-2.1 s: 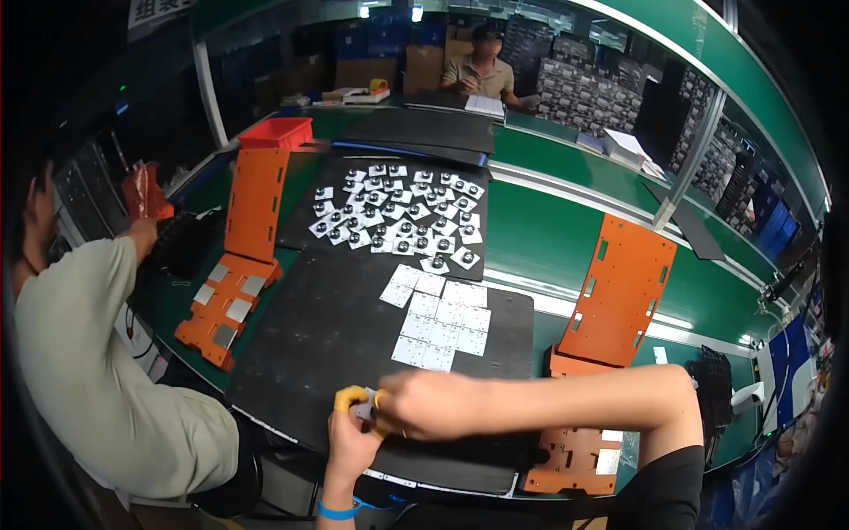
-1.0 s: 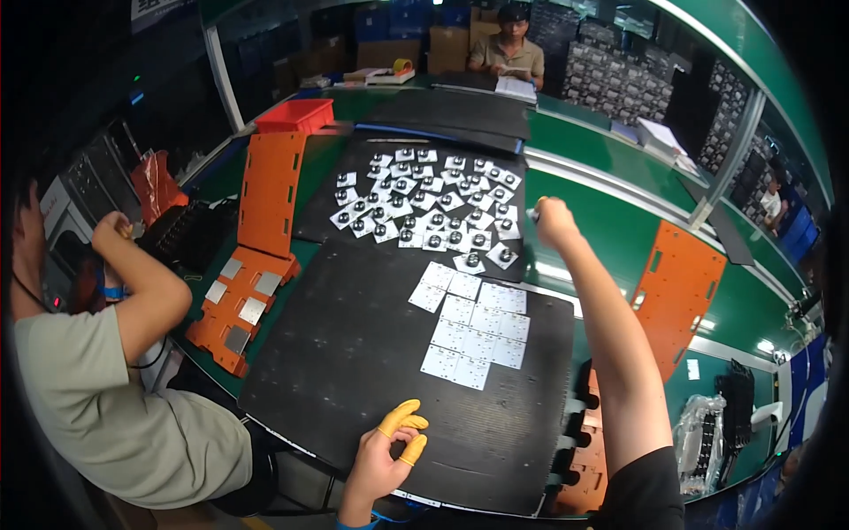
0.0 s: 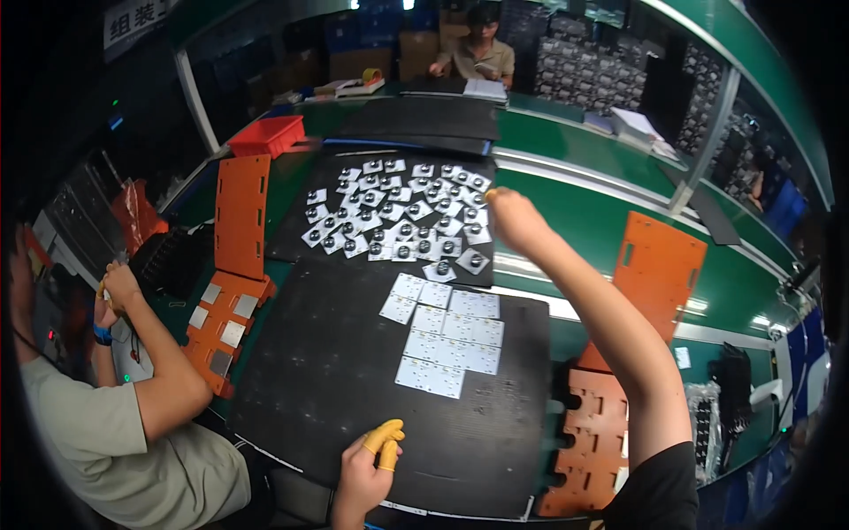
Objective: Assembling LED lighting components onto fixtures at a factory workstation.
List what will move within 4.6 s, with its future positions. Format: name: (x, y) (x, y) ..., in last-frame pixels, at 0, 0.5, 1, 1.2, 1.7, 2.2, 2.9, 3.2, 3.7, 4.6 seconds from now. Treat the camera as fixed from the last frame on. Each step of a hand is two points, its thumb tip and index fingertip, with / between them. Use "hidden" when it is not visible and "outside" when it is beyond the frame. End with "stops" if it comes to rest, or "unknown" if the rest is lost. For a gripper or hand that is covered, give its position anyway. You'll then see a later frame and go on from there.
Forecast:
white square LED board: (446, 382) (446, 382) (446, 382) (446, 382) (446, 382) (446, 382) (461, 455) (444, 495) (464, 511) (554, 525)
small black round lens: hidden hidden hidden hidden hidden hidden hidden (657, 498) outside outside
left hand: (393, 443)/(397, 424) (406, 444)/(408, 428) (488, 463)/(489, 443) (489, 467)/(492, 445) (486, 468)/(489, 444) (494, 467)/(497, 445) (459, 495)/(457, 461) (434, 513)/(439, 505) outside/(451, 513) outside/(532, 517)
right hand: (501, 215)/(492, 208) (594, 476)/(595, 458) (623, 472)/(630, 462) (626, 476)/(636, 464) (695, 412)/(700, 401) (691, 398)/(701, 388) (718, 420)/(731, 408) (656, 507)/(667, 483) outside outside

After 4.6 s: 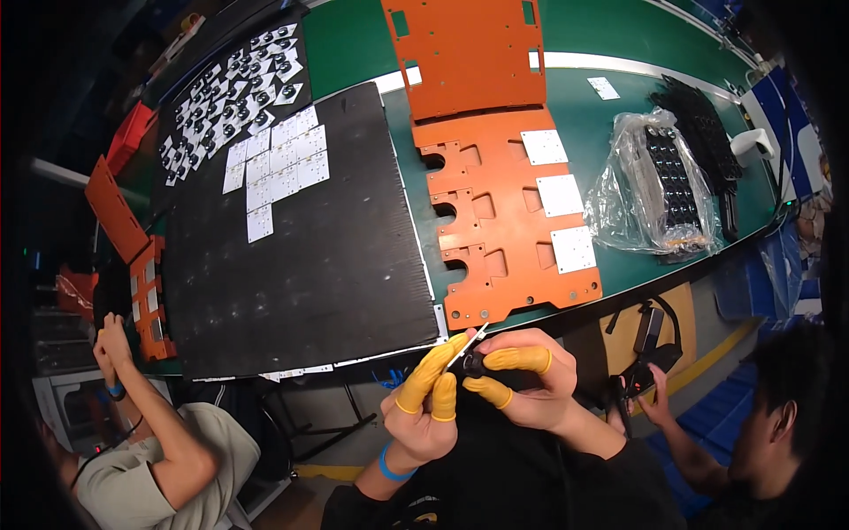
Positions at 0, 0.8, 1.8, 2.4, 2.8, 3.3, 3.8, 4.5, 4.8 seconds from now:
white square LED board: (467, 346) (468, 350) (498, 347) (465, 275) stops
left hand: (448, 373)/(439, 340) (467, 388)/(448, 353) (485, 383)/(471, 349) (443, 285)/(443, 281) (442, 288)/(439, 290) (430, 273)/(410, 271) (424, 274)/(412, 274) (438, 281)/(431, 275) (438, 279)/(432, 274)
right hand: (468, 390)/(489, 359) (470, 386)/(485, 359) (489, 373)/(492, 362) (457, 337)/(462, 290) (465, 323)/(464, 286) (558, 234)/(584, 196) (575, 191)/(595, 197) (508, 47)/(492, 34) (505, 52)/(491, 38)

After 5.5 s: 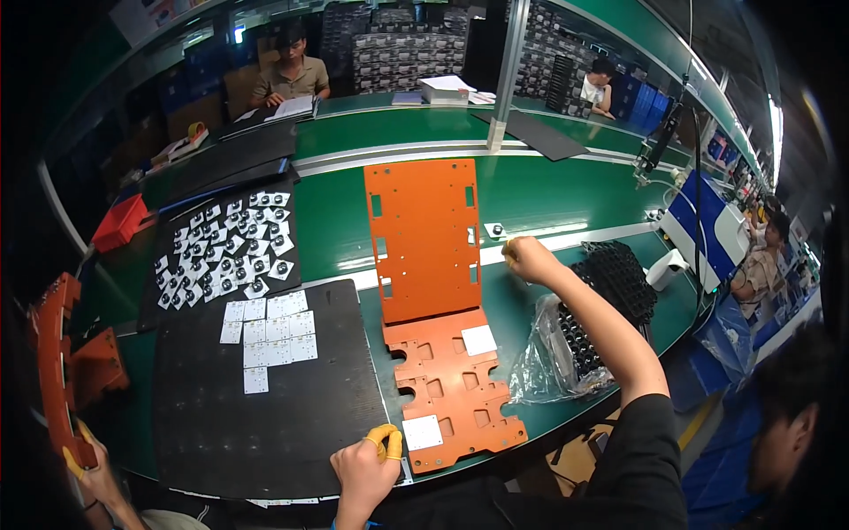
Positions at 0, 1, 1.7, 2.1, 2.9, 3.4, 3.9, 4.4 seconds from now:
white square LED board: (304, 347) (304, 347) (304, 347) (304, 347) (304, 347) (305, 342) (341, 428) (380, 447)
white LED board with black lens fitted: (479, 341) (492, 235) hidden hidden (512, 305) stops
left hand: (396, 437)/(390, 432) (399, 440)/(393, 433) (397, 437)/(392, 432) (398, 435)/(392, 428) (350, 411)/(335, 391) (345, 386)/(315, 352) (346, 437)/(321, 412) (365, 457)/(355, 438)
right hand: (510, 258)/(506, 254) (498, 234)/(508, 236) (574, 295)/(576, 284) (565, 305)/(574, 296) (571, 306)/(576, 303) (567, 307)/(573, 302) (580, 301)/(584, 293) (516, 420)/(525, 394)

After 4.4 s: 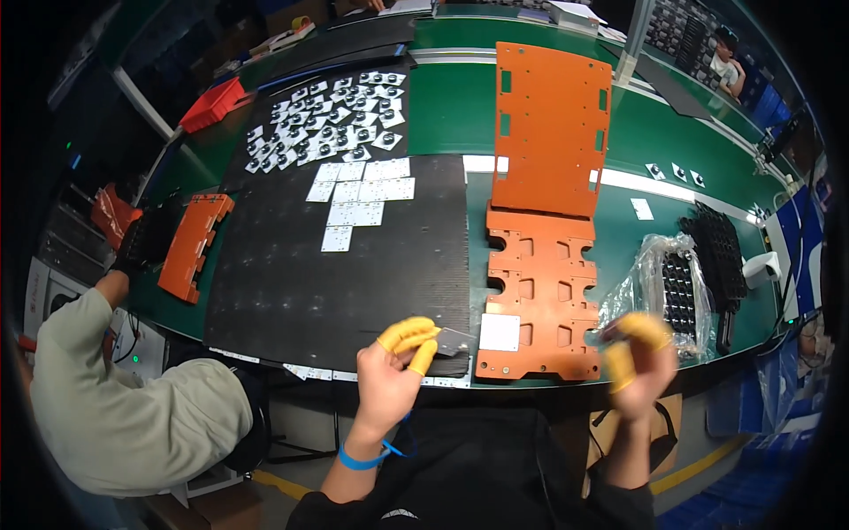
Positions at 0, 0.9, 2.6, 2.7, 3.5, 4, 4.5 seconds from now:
white square LED board: (452, 337) (498, 369) (506, 416) (509, 431) (601, 340) (592, 339) (587, 337)
white square LED board: (337, 238) (337, 238) (337, 238) (337, 238) (337, 238) (337, 238) (357, 274)
small black round lens: (609, 337) (510, 395) (507, 429) (507, 429) hidden hidden hidden
left hand: (431, 344)/(428, 321) (481, 379)/(490, 363) (496, 426)/(498, 396) (500, 443)/(507, 410) (465, 365)/(466, 324) (385, 288)/(363, 259) (368, 290)/(358, 273)
right hand: (601, 349)/(620, 324) (499, 413)/(514, 390) (529, 419)/(514, 407) (533, 416)/(501, 416) (609, 345)/(614, 347) (599, 341)/(602, 346) (638, 332)/(643, 329)

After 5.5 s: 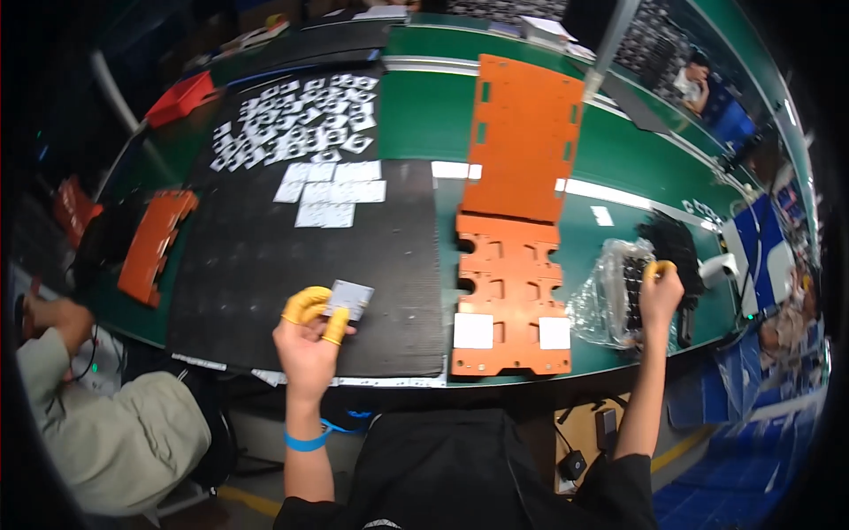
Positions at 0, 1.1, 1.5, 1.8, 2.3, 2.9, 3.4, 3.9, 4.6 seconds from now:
white square LED board: (349, 299) (442, 350) (449, 358) (471, 367) (494, 373) (491, 375) (475, 382) (483, 392) (524, 357)
small black round lens: hidden (574, 365) (515, 392) (493, 397) (478, 402) (480, 403) (475, 398) (469, 410) hidden
left hand: (341, 313)/(325, 289) (414, 367)/(408, 343) (425, 379)/(420, 357) (444, 389)/(440, 365) (464, 402)/(465, 375) (470, 404)/(472, 379) (475, 412)/(467, 380) (468, 428)/(463, 392) (447, 398)/(456, 368)
right hand: (647, 263)/(652, 267) (589, 373)/(565, 341) (508, 413)/(524, 371) (486, 415)/(499, 380) (469, 416)/(489, 396) (473, 407)/(489, 398) (477, 407)/(485, 394) (504, 394)/(486, 393) (538, 354)/(536, 356)

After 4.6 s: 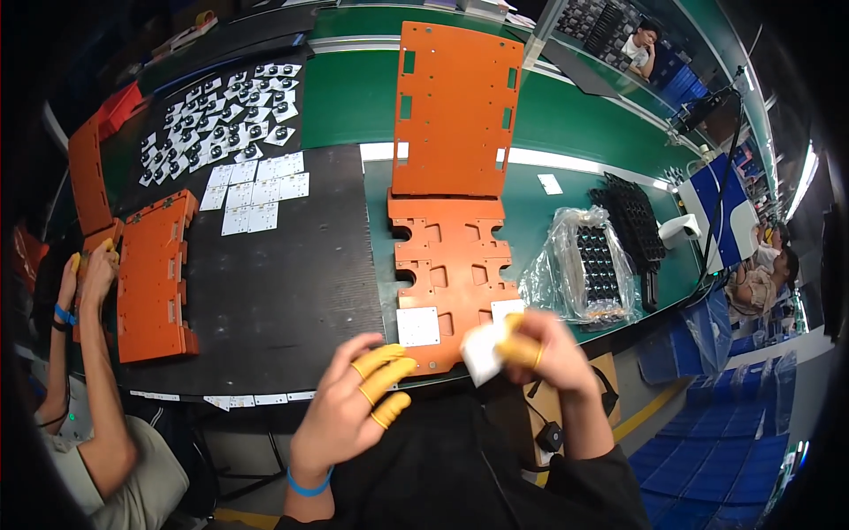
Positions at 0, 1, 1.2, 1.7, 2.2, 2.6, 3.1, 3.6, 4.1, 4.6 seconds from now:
white square LED board: (483, 352) (507, 273) stops
white square LED board: (264, 216) (269, 213) (290, 277) (294, 316) (306, 321) (387, 359) (421, 371) (437, 372) (420, 367) (457, 440)
small black round lens: hidden hidden hidden hidden hidden (533, 341) (440, 382) (441, 382) (421, 377) hidden
left hand: (406, 399)/(410, 368) (308, 257)/(280, 226) (300, 287)/(286, 270) (294, 332)/(272, 305) (305, 334)/(289, 300) (387, 372)/(368, 327) (411, 388)/(408, 345) (435, 399)/(432, 358) (431, 393)/(418, 357) (432, 451)/(444, 413)
right hand: (499, 342)/(497, 343) (509, 274)/(510, 286) (524, 279)/(518, 282) (597, 234)/(607, 226) (606, 238)/(616, 237) (530, 347)/(534, 317) (434, 401)/(454, 378) (434, 397)/(453, 385) (433, 399)/(437, 381) (463, 416)/(441, 428)

